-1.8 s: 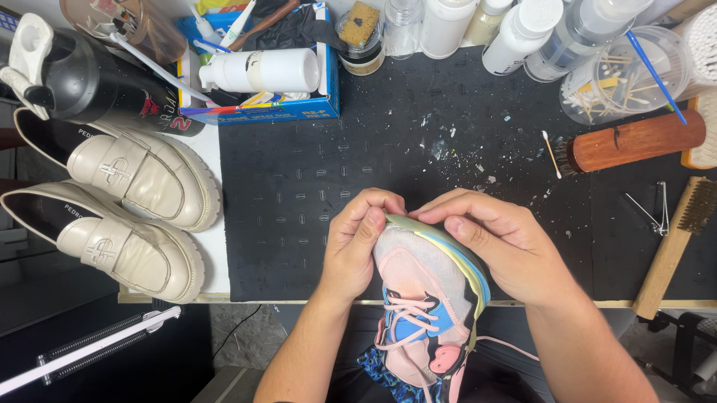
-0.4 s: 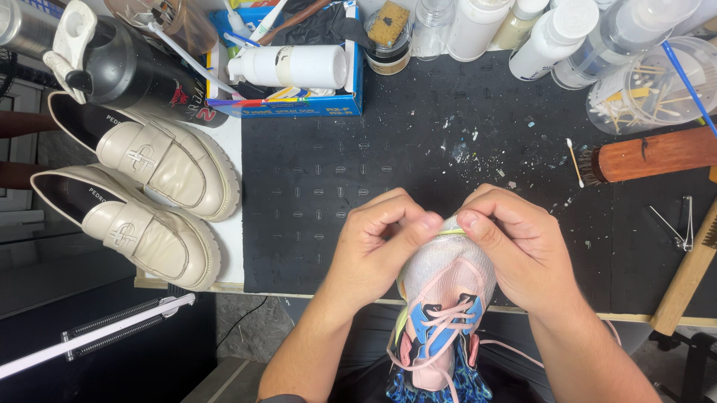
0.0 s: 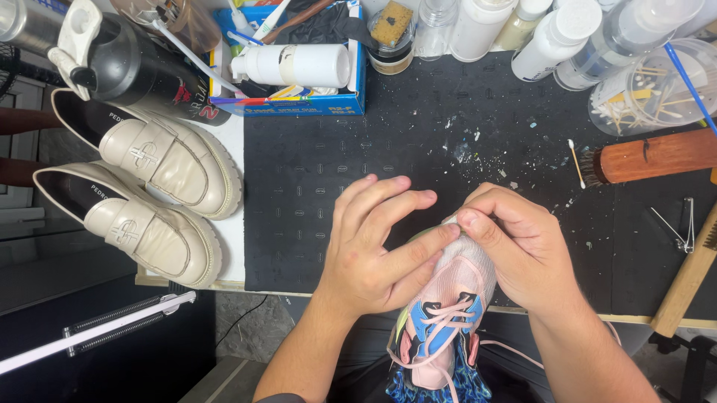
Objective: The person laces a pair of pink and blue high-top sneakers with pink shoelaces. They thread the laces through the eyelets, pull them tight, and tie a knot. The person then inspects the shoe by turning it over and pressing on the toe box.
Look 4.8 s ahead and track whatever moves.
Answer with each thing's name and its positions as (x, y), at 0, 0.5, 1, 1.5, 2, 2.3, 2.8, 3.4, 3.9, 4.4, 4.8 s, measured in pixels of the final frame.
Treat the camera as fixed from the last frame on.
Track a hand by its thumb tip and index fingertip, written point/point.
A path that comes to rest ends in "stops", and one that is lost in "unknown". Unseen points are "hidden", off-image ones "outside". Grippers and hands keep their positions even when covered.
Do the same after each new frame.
pink and blue high-top sneaker: (441, 318) (444, 314) (448, 314) (445, 313) (441, 320) (439, 318) (454, 312) (451, 308) (442, 302) stops
left hand: (432, 258)/(450, 235) (426, 258)/(422, 208) (434, 253)/(440, 227) (457, 258)/(436, 218) (426, 255)/(435, 236) (435, 253)/(440, 235) (457, 229)/(424, 237) (443, 235)/(413, 242) (433, 223)/(406, 237) (432, 239)/(405, 246) (421, 233)/(404, 254)
right hand: (467, 219)/(460, 230) (477, 215)/(467, 224) (488, 224)/(470, 209) (476, 225)/(454, 212) (457, 233)/(444, 231) (458, 222)/(446, 227) (456, 198)/(451, 193) (447, 194)/(459, 183) (424, 251)/(460, 263) (430, 256)/(451, 263) (429, 257)/(462, 266)

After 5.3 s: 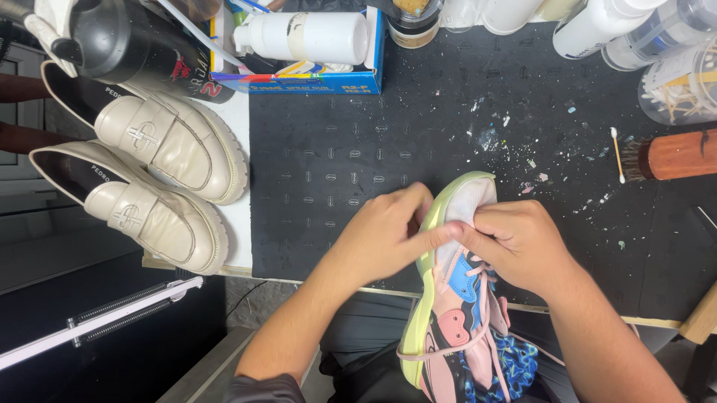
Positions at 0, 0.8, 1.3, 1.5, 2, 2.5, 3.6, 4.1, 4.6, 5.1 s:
pink and blue high-top sneaker: (464, 289) (443, 281) (443, 276) (440, 275) (443, 276) (457, 281) (457, 259) stops
left hand: (451, 231)/(433, 213) (430, 192)/(437, 179) (439, 189)/(442, 172) (443, 180)/(445, 172) (444, 183)/(446, 170) (446, 241)/(440, 204) (407, 215)/(416, 177) (413, 219)/(419, 179) stops
right hand: (454, 228)/(471, 243) (443, 204)/(468, 228) (446, 202)/(466, 223) (447, 197)/(467, 220) (450, 199)/(467, 221) (474, 200)/(481, 225) (492, 242)/(514, 170) stops

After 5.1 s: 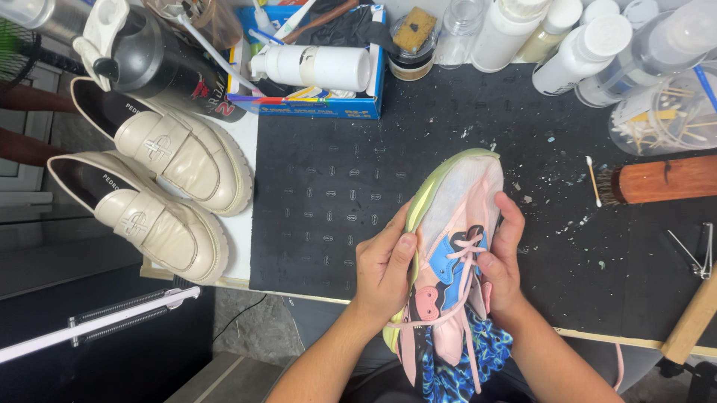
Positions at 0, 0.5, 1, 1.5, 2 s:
pink and blue high-top sneaker: (450, 272) (474, 278) (525, 273) stops
left hand: (409, 231)/(412, 196) (441, 251)/(432, 204) (471, 257)/(460, 202) stops
right hand: (483, 256)/(499, 193) (510, 243)/(510, 188) (528, 220)/(480, 213) stops

